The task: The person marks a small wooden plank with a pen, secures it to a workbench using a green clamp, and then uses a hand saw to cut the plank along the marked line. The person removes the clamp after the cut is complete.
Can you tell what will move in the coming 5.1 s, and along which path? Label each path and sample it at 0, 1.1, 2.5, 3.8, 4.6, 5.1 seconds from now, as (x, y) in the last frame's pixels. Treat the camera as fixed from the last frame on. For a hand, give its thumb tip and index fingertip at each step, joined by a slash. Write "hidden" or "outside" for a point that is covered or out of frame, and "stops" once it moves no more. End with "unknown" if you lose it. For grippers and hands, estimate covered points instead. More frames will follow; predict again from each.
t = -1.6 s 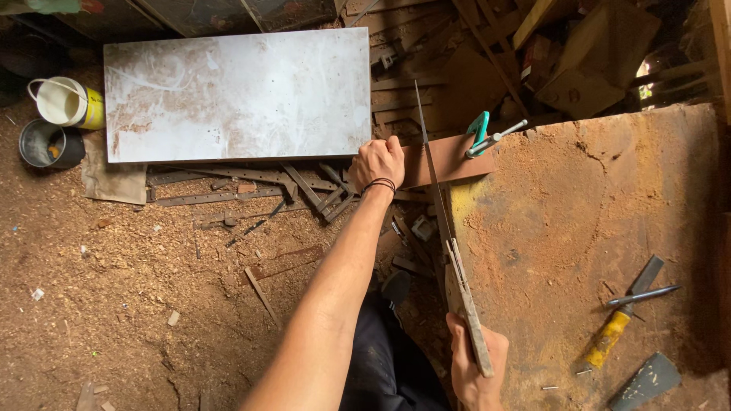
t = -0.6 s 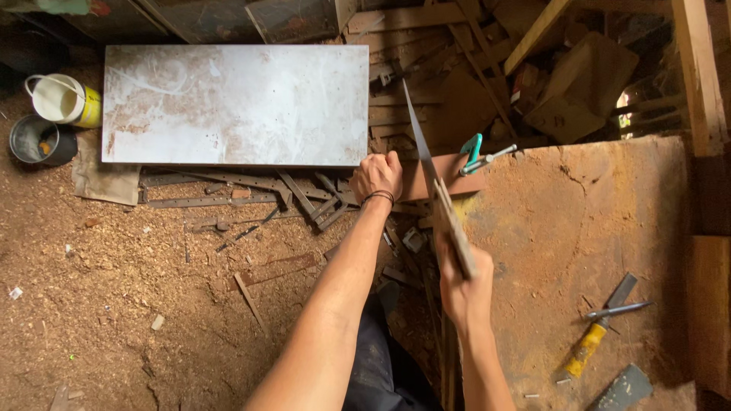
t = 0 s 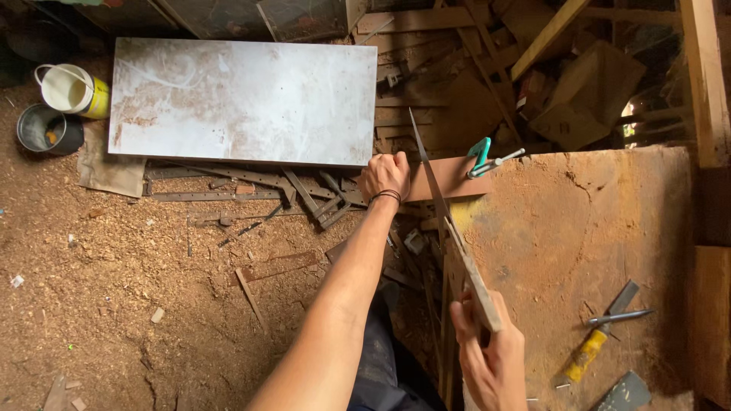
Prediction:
hand saw with wooden handle: (445, 219) (452, 229) (451, 230) (438, 186) (452, 197) (435, 196)
left hand: (393, 153)/(392, 171) (393, 156)/(394, 177) (393, 153)/(392, 173) (396, 164)/(394, 178) (393, 167)/(392, 182) (392, 169)/(391, 184)
right hand: (462, 306)/(466, 303) (479, 314)/(478, 314) (474, 313)/(476, 313) (446, 234)/(448, 252) (457, 259)/(457, 289) (447, 262)/(435, 269)

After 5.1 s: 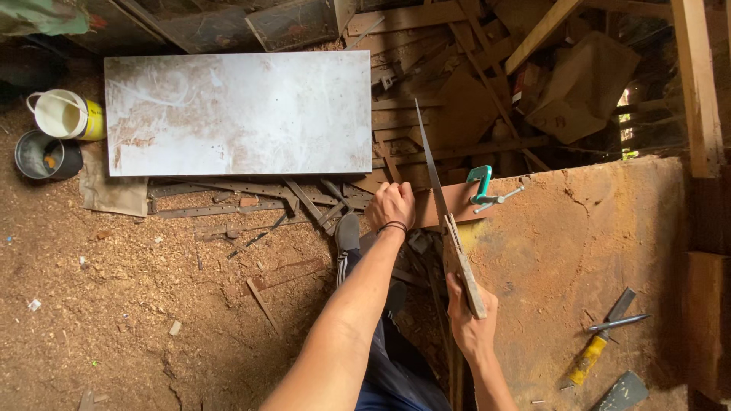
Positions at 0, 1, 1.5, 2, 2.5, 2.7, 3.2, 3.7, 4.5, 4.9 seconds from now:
hand saw with wooden handle: (444, 215) (444, 235) (447, 245) (452, 254) (458, 278) (453, 269) (443, 213) (446, 221) (443, 227) (439, 230)
right hand: (458, 284)/(446, 287) (458, 307)/(448, 311) (462, 321)/(454, 324) (471, 331)/(458, 334) (474, 359)/(467, 356) (470, 353)/(465, 359) (458, 269)/(449, 280) (460, 285)/(451, 292) (456, 294)/(451, 302) (458, 293)/(450, 305)

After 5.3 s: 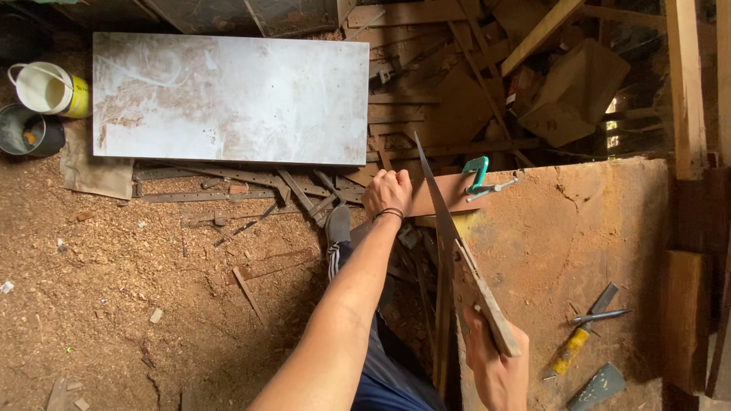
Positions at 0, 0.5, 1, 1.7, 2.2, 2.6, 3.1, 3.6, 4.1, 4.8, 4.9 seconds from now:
hand saw with wooden handle: (452, 239) (452, 235) (445, 223) (440, 202) (441, 196) (437, 191) (433, 185) (437, 236) (428, 236) (435, 243) (440, 266)
left hand: (397, 172)/(396, 183) (396, 172)/(394, 182) (395, 172)/(394, 183) (391, 169)/(389, 183) (391, 168)/(389, 183) (391, 172)/(388, 186) (392, 169)/(389, 184) (389, 166)/(388, 181) (391, 163)/(388, 181) (386, 156)/(383, 176) (386, 156)/(382, 174)
right hand: (474, 313)/(461, 319) (475, 312)/(459, 314) (467, 293)/(452, 298) (454, 258)/(443, 272) (451, 249)/(443, 265) (450, 235)/(443, 250) (445, 222)/(446, 248) (447, 307)/(448, 335) (432, 310)/(434, 333) (445, 319)/(441, 345) (450, 340)/(444, 365)

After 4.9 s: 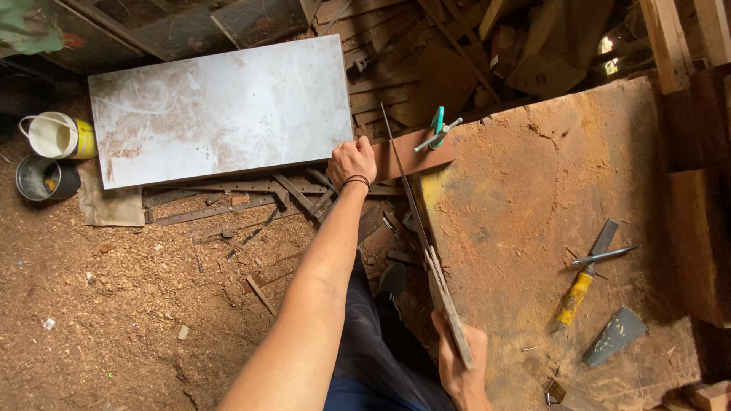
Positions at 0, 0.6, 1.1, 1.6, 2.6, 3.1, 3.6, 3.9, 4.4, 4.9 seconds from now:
hand saw with wooden handle: (424, 240) (424, 233) (424, 233) (421, 227) (411, 206) (404, 206) (396, 194) (401, 212) (404, 212) (393, 193)
right hand: (440, 315)/(438, 341) (447, 307)/(444, 332) (444, 304)/(455, 337) (448, 308)/(447, 302) (446, 275)/(440, 270) (434, 278)/(432, 267) (428, 271)/(424, 257) (439, 296)/(434, 277) (437, 295)/(437, 280) (426, 279)/(422, 254)

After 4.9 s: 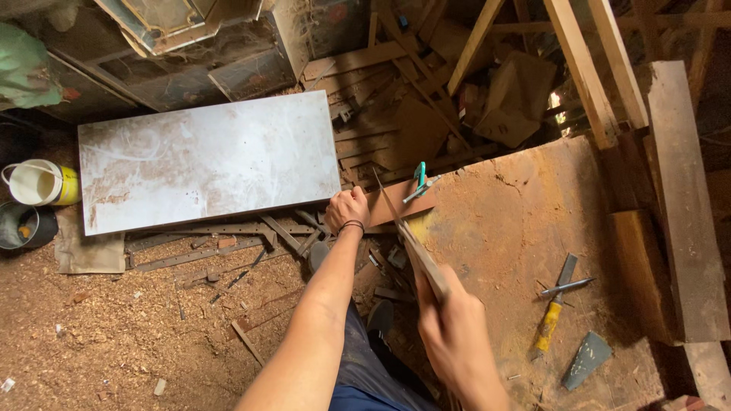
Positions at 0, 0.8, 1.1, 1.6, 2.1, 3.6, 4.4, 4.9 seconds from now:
hand saw with wooden handle: (400, 224) (412, 236) (411, 216) (432, 246) (434, 258) (411, 225) (416, 245) (418, 248)
left hand: (352, 188)/(353, 200) (356, 188)/(354, 195) (375, 205)/(364, 190) (372, 247)/(371, 199) (378, 253)/(371, 200) (377, 251)/(374, 196) (371, 246)/(376, 195) (368, 244)/(375, 192)
right hand: (433, 298)/(428, 276) (441, 300)/(440, 292) (433, 274)/(429, 259) (452, 315)/(448, 300) (455, 329)/(452, 323) (416, 284)/(409, 286) (430, 310)/(422, 312) (433, 316)/(428, 324)

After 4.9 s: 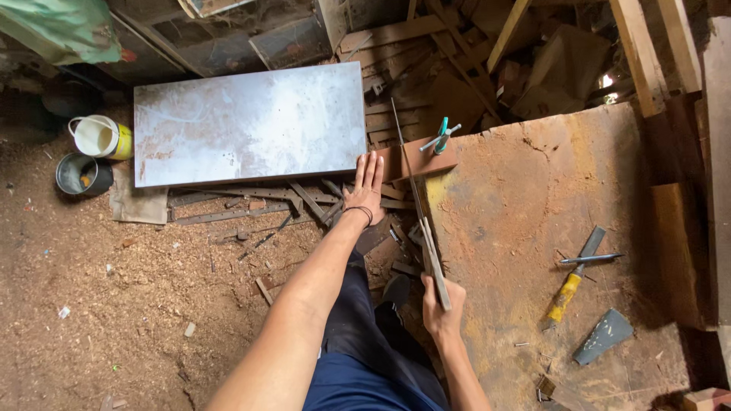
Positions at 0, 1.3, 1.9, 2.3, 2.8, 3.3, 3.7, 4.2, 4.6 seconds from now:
hand saw with wooden handle: (419, 212) (425, 207) (418, 223) (419, 217) (417, 223) (421, 231) (420, 231) (426, 250) (429, 248)
left hand: (372, 208)/(381, 157) (383, 183)/(383, 163) (382, 184)/(382, 171) (383, 184)/(382, 168) (381, 185)/(381, 168) (382, 182)/(382, 166) (382, 185)/(383, 167) stops
right hand: (429, 279)/(425, 288) (435, 274)/(427, 285) (427, 298)/(423, 310) (429, 287)/(429, 299) (428, 292)/(424, 307) (432, 299)/(428, 304) (432, 304)/(429, 313) (437, 318)/(431, 323) (441, 322)/(436, 334)

